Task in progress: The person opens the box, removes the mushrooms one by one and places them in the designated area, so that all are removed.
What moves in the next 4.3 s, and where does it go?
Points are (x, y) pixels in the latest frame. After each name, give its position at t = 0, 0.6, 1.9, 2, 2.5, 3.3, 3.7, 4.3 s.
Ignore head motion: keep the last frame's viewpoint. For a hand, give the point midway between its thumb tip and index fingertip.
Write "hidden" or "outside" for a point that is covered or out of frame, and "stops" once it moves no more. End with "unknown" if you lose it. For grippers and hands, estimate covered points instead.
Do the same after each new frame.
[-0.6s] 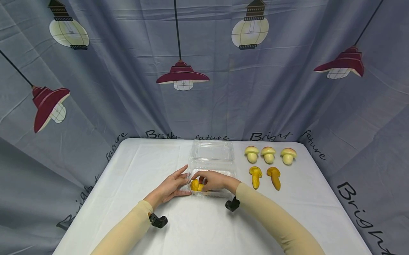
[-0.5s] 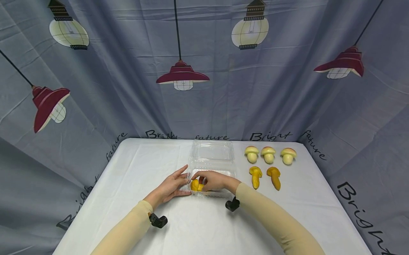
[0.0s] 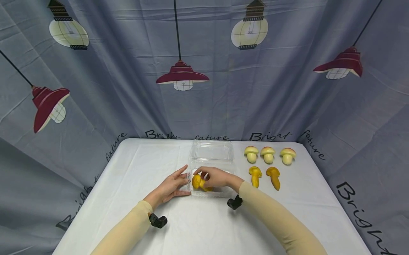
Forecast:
yellow toy mushroom: (201, 183) (206, 174) (231, 160) (234, 160) (250, 161) (269, 163) (275, 165) (282, 169)
right hand: (202, 181) (207, 171) (233, 157) (237, 157) (252, 158) (273, 160) (279, 162) (287, 165)

